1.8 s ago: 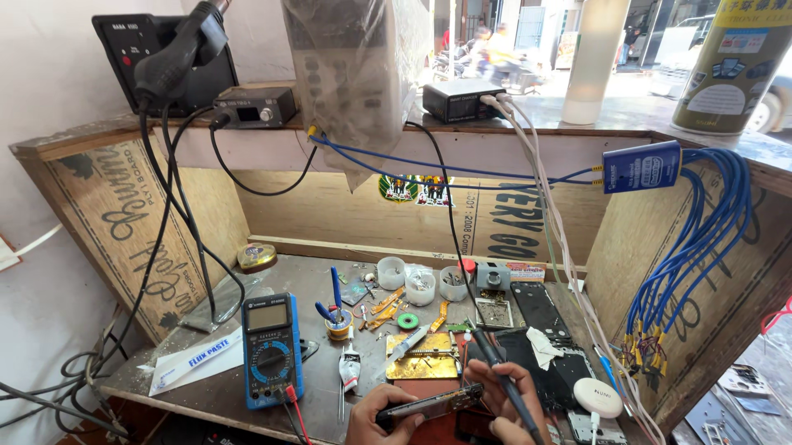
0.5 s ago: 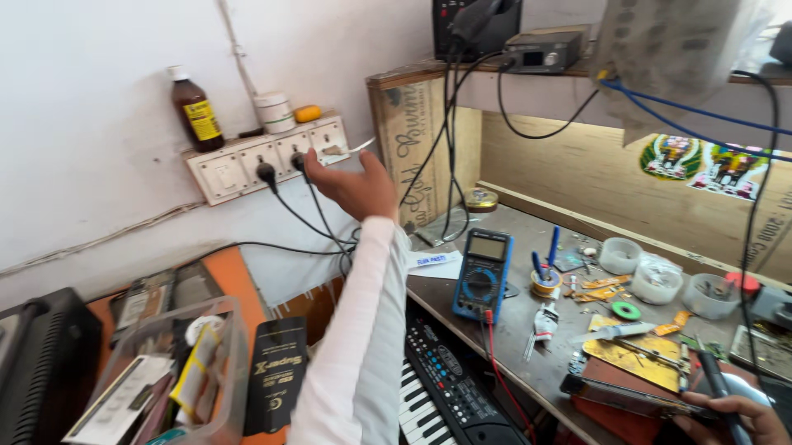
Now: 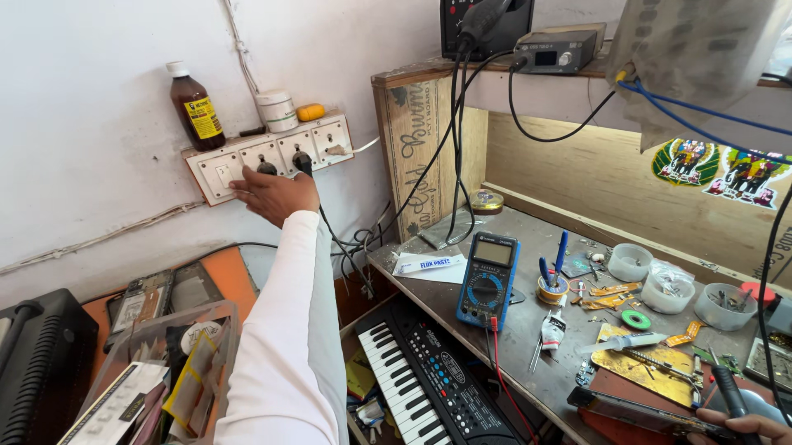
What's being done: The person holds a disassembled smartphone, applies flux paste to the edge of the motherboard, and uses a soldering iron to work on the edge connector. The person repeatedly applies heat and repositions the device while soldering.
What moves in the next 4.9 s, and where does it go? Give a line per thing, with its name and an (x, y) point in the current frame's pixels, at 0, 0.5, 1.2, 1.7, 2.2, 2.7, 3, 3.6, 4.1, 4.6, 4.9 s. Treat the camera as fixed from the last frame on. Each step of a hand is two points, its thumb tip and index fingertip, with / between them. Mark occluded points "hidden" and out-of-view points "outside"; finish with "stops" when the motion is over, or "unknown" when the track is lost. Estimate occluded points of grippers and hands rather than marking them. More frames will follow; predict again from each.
disassembled smartphone: (643, 413) (645, 420) (656, 429) stops
gray corded soldering iron: (731, 398) outside outside outside outside outside stops
left hand: (299, 164)/(230, 157) (302, 141)/(256, 134) (637, 442)/(620, 387) (626, 430)/(621, 413) (623, 430)/(615, 412) (627, 437)/(618, 419) (625, 438)/(619, 419) (627, 436)/(625, 419) (627, 434)/(625, 417) (627, 436)/(625, 418) (625, 432)/(619, 414)
right hand: (705, 405)/(680, 394) outside/(738, 432) outside/(748, 444) outside outside/(742, 438) outside/(746, 441) outside/(747, 443) outside outside stops

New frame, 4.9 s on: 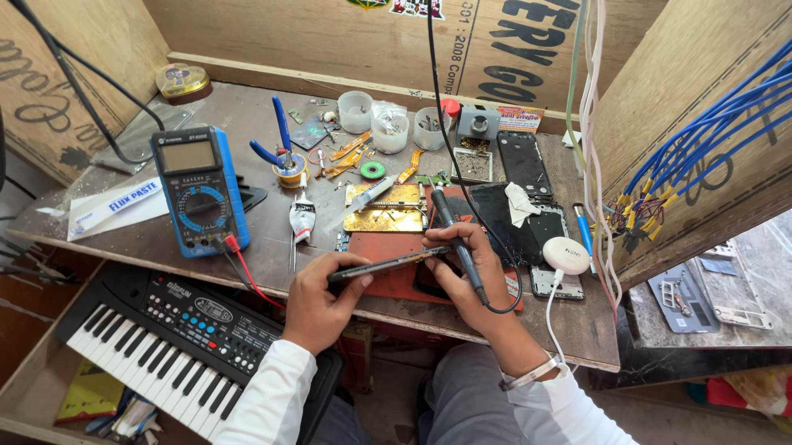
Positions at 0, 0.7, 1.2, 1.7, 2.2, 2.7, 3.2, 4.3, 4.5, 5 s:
left hand: (368, 277)/(361, 264) (365, 270)/(350, 244) (366, 277)/(354, 264) stops

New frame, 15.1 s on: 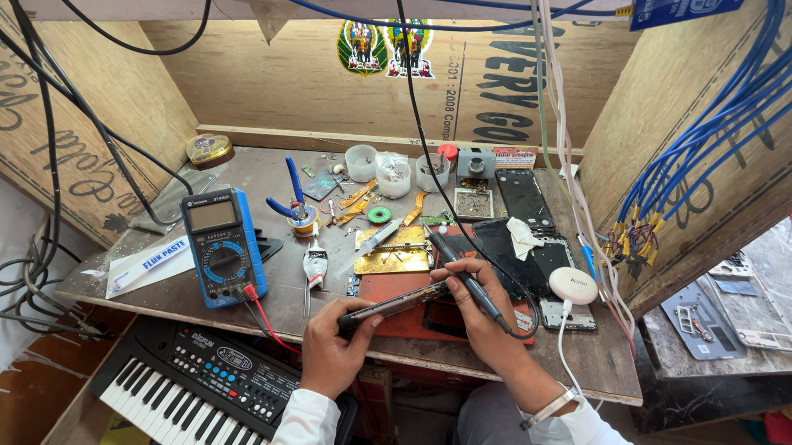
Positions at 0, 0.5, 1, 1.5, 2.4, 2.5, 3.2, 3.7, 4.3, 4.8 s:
small thin applicator stick: hidden hidden hidden hidden (399, 296) (401, 298) (451, 341) hidden hidden hidden
left hand: (381, 314)/(368, 307) (343, 259)/(334, 263) (373, 207)/(372, 199) (372, 205)/(370, 204) (387, 305)/(377, 299) (388, 308)/(377, 303) (426, 356)/(428, 333) (435, 360)/(437, 338) (375, 358)/(358, 332) (395, 334)/(377, 299)

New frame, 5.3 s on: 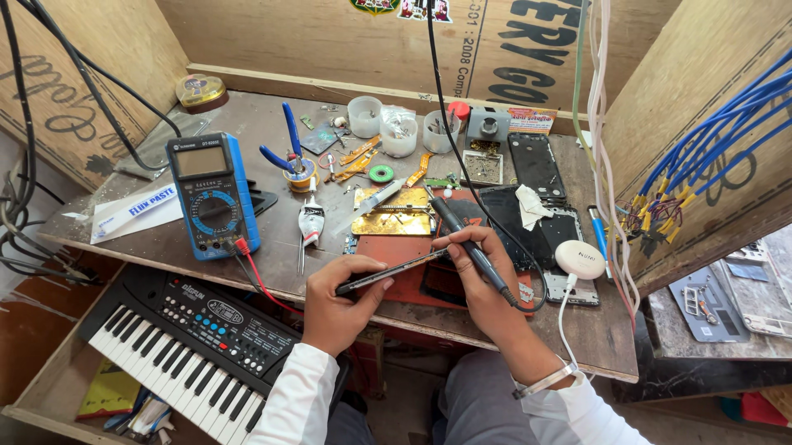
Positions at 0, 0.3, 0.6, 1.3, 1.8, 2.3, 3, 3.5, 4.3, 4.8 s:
gray corded soldering iron: (474, 251) (474, 250) (480, 249) (476, 249) (474, 250) (483, 246) (506, 286) (504, 309) (533, 302) (539, 299)
right hand: (452, 248)/(453, 241) (452, 248)/(453, 238) (452, 250)/(460, 235) (450, 252)/(456, 237) (449, 253)/(453, 238) (469, 244)/(459, 224) (486, 278)/(481, 251) (452, 285)/(465, 271) (471, 272)/(468, 269) (471, 270)/(470, 275)

